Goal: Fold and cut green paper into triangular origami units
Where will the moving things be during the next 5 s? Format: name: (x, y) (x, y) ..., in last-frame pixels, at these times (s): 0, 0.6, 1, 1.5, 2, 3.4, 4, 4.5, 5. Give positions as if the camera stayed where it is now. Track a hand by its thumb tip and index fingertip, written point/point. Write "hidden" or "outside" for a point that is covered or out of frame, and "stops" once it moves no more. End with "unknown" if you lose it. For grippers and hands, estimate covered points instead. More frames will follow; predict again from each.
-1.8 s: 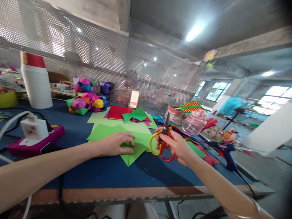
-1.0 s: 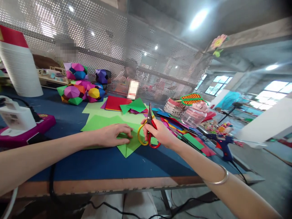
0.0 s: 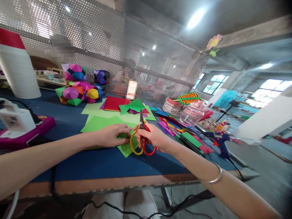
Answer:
red and yellow scissors: (143, 137) (150, 131) (149, 131) (137, 141) (154, 130) (159, 133) stops
black and green utility knife: (186, 142) (186, 142) (186, 142) (186, 142) hidden (203, 154) (205, 210) outside outside
green paper strip: (127, 147) (127, 147) (127, 147) (127, 147) (127, 147) (130, 146) (142, 166) (139, 166) (135, 167)
left hand: (129, 141)/(131, 141) (129, 141)/(131, 140) (129, 141)/(130, 140) (128, 140)/(132, 138) (130, 141)/(131, 140) (133, 140)/(132, 128) (135, 150)/(139, 142) (134, 154)/(143, 153) (138, 163)/(150, 156)
right hand: (137, 131)/(136, 130) (143, 129)/(142, 127) (143, 130)/(142, 127) (132, 136)/(130, 133) (149, 127)/(149, 125) (192, 155)/(189, 144) (185, 202)/(174, 180) (181, 213)/(165, 191) (176, 214)/(161, 181)

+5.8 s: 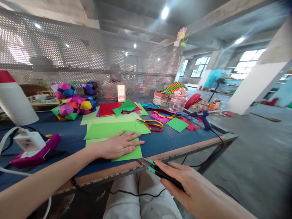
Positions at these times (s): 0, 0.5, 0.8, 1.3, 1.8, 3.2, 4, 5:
black and green utility knife: (162, 174) (157, 174) (155, 175) (149, 177) (145, 184) (132, 179) (172, 126) (172, 128)
right hand: (163, 180)/(151, 159) (161, 182)/(150, 161) (160, 184)/(149, 163) (154, 186)/(143, 165) (148, 189)/(138, 166) (138, 190)/(128, 169) (173, 128)/(171, 123) (134, 144)/(133, 135)

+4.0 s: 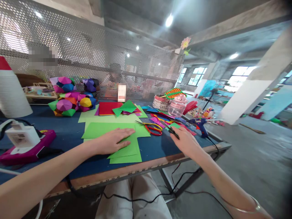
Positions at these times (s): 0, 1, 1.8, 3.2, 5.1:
green paper strip: (125, 152) (125, 148) (127, 144) (121, 137) (130, 135)
folded green paper triangle: hidden (132, 137) (124, 110) stops
left hand: (131, 142)/(136, 132) (122, 126)/(118, 129) (118, 124)/(115, 128) (119, 123)/(115, 120) (120, 143)/(134, 137)
right hand: (172, 133)/(171, 128) (134, 146)/(133, 137) (126, 107)/(127, 105) (123, 116)/(121, 119) (139, 141)/(135, 141)

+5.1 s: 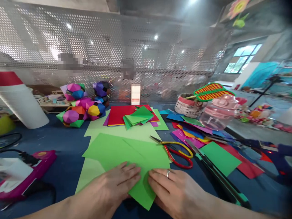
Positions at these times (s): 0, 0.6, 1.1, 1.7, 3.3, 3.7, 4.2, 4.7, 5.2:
green paper strip: (139, 170) (138, 166) (136, 167) (133, 173) (128, 170) (131, 175) (131, 174) (133, 174) (134, 177)
left hand: (124, 186)/(145, 178) (136, 176)/(135, 181) (131, 178)/(132, 185) (126, 173)/(124, 183) (135, 196)/(147, 189) unknown

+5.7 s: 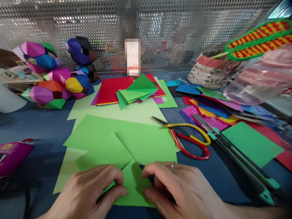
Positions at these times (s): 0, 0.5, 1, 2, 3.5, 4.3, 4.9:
green paper strip: (125, 170) (126, 171) (123, 160) (122, 164) (121, 167) (123, 165) (122, 165)
left hand: (123, 184)/(117, 186) (122, 182)/(120, 186) (122, 191)/(139, 184) (119, 188)/(138, 179) (120, 192)/(141, 182) (119, 196)/(139, 184) (117, 193)/(138, 182)
right hand: (150, 187)/(143, 179) (150, 185)/(146, 188) (148, 187)/(149, 186) (143, 196)/(151, 179) (159, 185)/(158, 184) (152, 209)/(159, 184) (153, 200)/(158, 184)

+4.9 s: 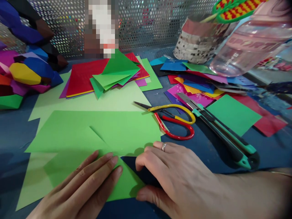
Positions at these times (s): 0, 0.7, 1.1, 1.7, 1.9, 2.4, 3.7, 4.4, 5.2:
green paper strip: (99, 161) (100, 163) (101, 163) (99, 164) (99, 164) (99, 163) (97, 171) (96, 175) (90, 184)
left hand: (97, 192)/(120, 175) (105, 201)/(122, 174) (93, 193)/(120, 176) (94, 195)/(121, 175) (95, 196)/(121, 174) (94, 193)/(122, 173) outside/(76, 208) outside/(68, 211) outside/(65, 215)
right hand: (135, 191)/(141, 173) (136, 190)/(129, 171) (143, 167)/(134, 167) (144, 209)/(129, 200) (140, 211)/(125, 204) (137, 207)/(127, 200) (140, 211)/(124, 202) (158, 211)/(134, 208) (175, 209)/(148, 212)

